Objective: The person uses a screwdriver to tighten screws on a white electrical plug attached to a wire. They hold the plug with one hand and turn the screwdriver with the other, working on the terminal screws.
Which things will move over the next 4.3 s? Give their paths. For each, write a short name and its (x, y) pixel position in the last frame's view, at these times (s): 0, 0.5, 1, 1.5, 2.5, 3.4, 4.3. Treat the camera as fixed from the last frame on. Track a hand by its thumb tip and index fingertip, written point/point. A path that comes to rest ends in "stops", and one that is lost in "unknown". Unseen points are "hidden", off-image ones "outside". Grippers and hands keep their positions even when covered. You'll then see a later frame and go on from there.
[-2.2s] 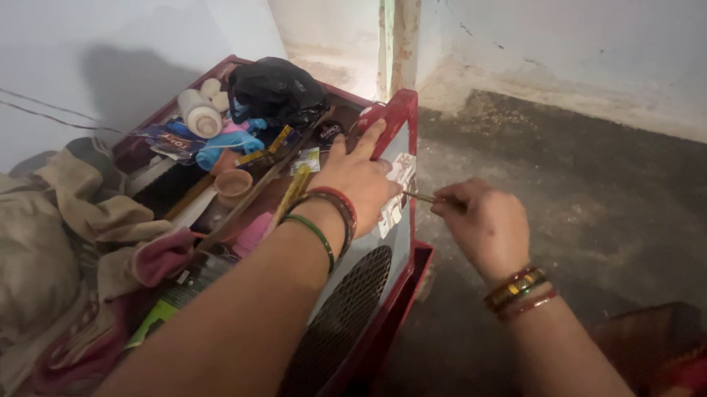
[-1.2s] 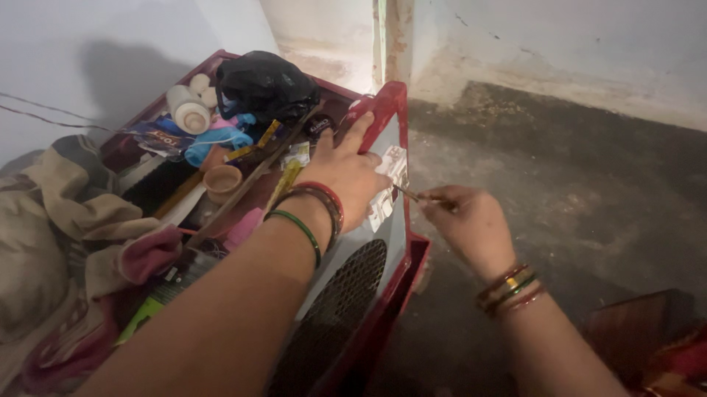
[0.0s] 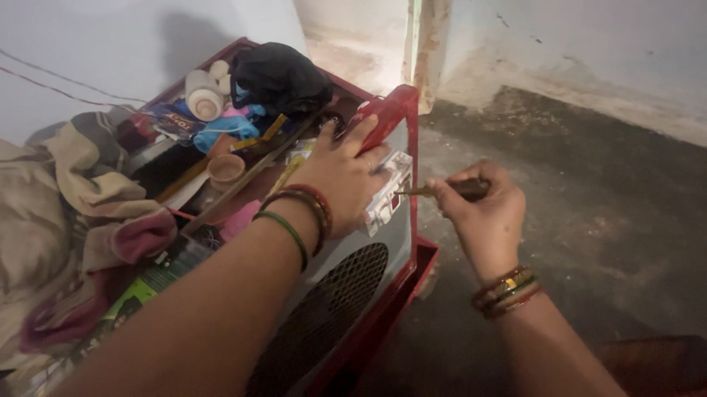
small screwdriver with dark handle: (444, 191) (442, 212) (427, 223) (425, 225) stops
left hand: (366, 218)/(388, 171) (359, 215)/(379, 182) (358, 213)/(374, 180) stops
right hand: (434, 182)/(453, 184) (448, 214)/(449, 212) (443, 228)/(435, 214) (442, 235)/(432, 225) (435, 238)/(430, 225) (438, 239)/(433, 225) (422, 240)/(424, 227)

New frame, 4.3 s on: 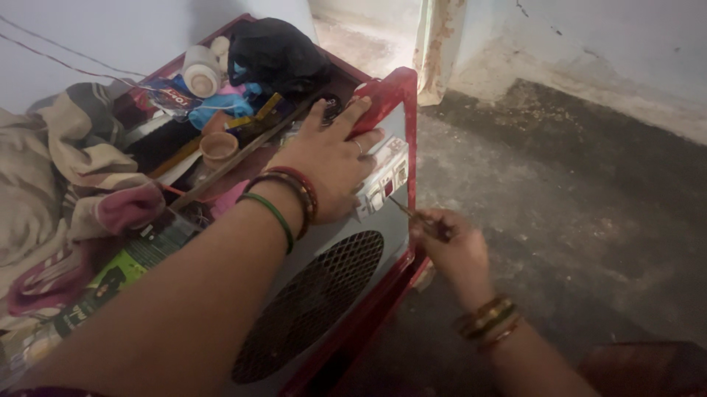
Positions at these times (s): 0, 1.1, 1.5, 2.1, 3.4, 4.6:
small screwdriver with dark handle: (420, 218) (414, 224) (420, 216) (422, 214) (408, 222) (429, 194)
left hand: (353, 205)/(367, 163) (351, 202)/(371, 161) (351, 204)/(381, 172) stops
right hand: (416, 230)/(419, 217) (417, 216)/(409, 222) (417, 226)/(421, 216) (416, 223)/(421, 219) (411, 224)/(406, 224) (428, 199)/(431, 184)

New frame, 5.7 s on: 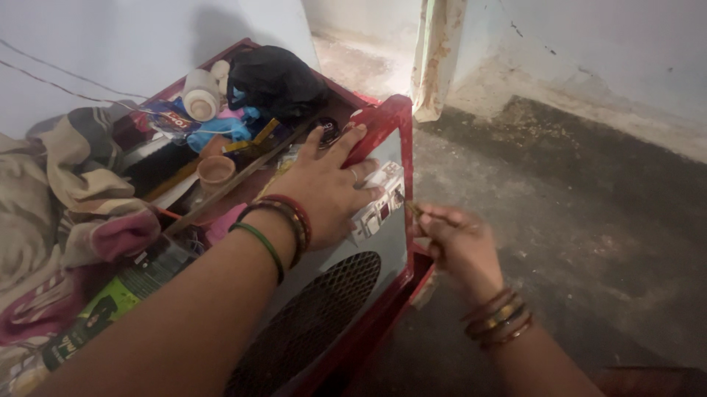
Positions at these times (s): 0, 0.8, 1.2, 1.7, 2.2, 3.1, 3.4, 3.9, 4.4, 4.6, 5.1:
small screwdriver with dark handle: (421, 215) (422, 225) (424, 212) (422, 215) (422, 226) (438, 225) (424, 231) (419, 228) (416, 240) (418, 228) (415, 238)
right hand: (428, 222)/(418, 219) (425, 208)/(410, 214) (424, 217)/(428, 207) (421, 223)/(431, 206) (425, 210)/(414, 213) (436, 230)/(435, 220) (421, 238)/(423, 224) (415, 234)/(416, 222) (420, 228)/(403, 230) (411, 240)/(416, 224) (417, 229)/(404, 224)

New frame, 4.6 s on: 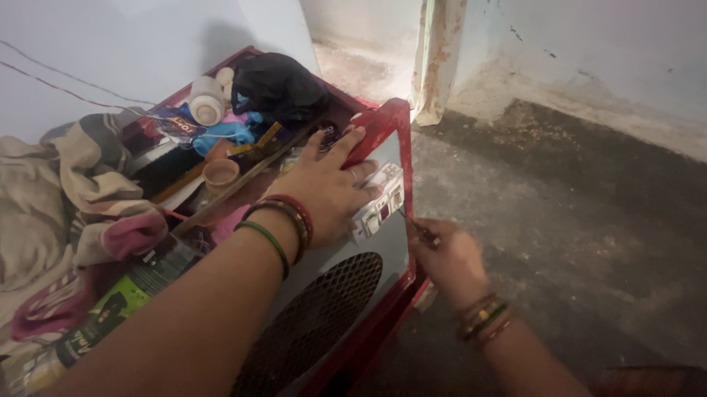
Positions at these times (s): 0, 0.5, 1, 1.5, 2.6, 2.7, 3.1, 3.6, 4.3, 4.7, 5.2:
small screwdriver with dark handle: (418, 228) (415, 237) (416, 232) (401, 245) (407, 245) (405, 245) (406, 249) (402, 239) (401, 241) (411, 224) (403, 226)
left hand: (351, 223)/(377, 193) (351, 219)/(377, 191) (351, 215)/(381, 185) (350, 227)/(380, 193) (364, 207)/(399, 150) (365, 206)/(399, 150) (369, 195)/(396, 150) (366, 195)/(395, 150) (365, 197)/(393, 149) stops
right hand: (411, 240)/(416, 224) (416, 229)/(405, 224) (427, 231)/(419, 228) (399, 254)/(399, 239) (404, 254)/(410, 236) (402, 254)/(407, 237) (406, 243)/(394, 234) (407, 238)/(401, 237) (407, 242)/(399, 237) (409, 235)/(412, 218) (399, 235)/(401, 216)

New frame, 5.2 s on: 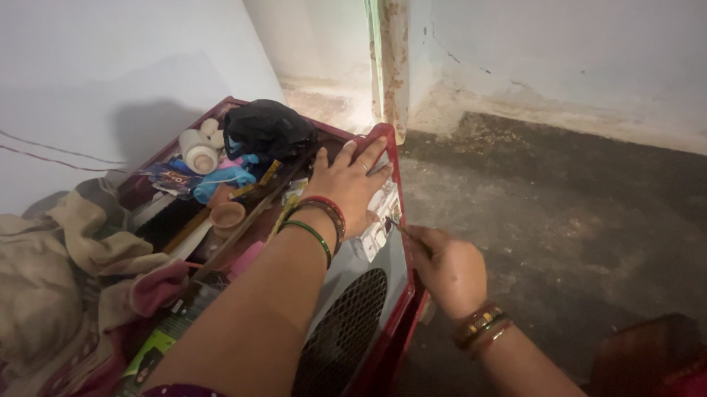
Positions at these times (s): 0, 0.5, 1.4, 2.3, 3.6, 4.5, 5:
small screwdriver with dark handle: (410, 236) (411, 249) (411, 235) (399, 247) (405, 254) stops
right hand: (409, 245)/(406, 227) (413, 235)/(406, 240) (413, 243)/(412, 231) (402, 257)/(398, 240) (405, 253)/(401, 248) (406, 264)/(407, 248) (413, 248)/(407, 246)

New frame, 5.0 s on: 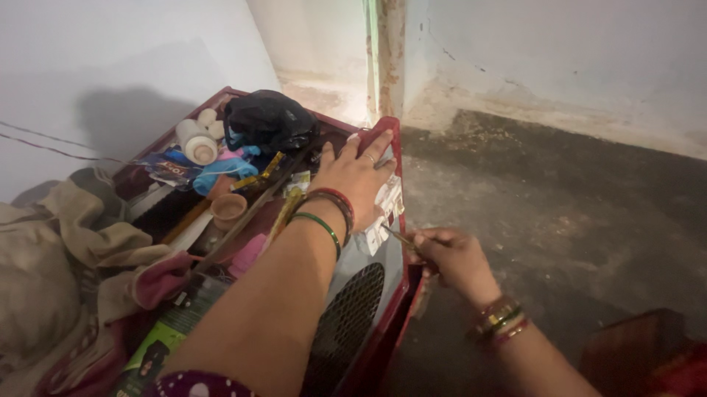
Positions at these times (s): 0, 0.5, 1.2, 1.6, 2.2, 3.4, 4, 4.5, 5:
small screwdriver with dark handle: (409, 244) (407, 244) (433, 226) (427, 230) (420, 230) (421, 228) (425, 231) (415, 235) (418, 246)
right hand: (417, 241)/(410, 240) (406, 250)/(407, 236) (433, 233)/(433, 215) (425, 238)/(424, 221) (427, 240)/(419, 231) (426, 229)/(425, 226) (427, 236)/(420, 229) (418, 233)/(406, 240) (419, 234)/(405, 238)

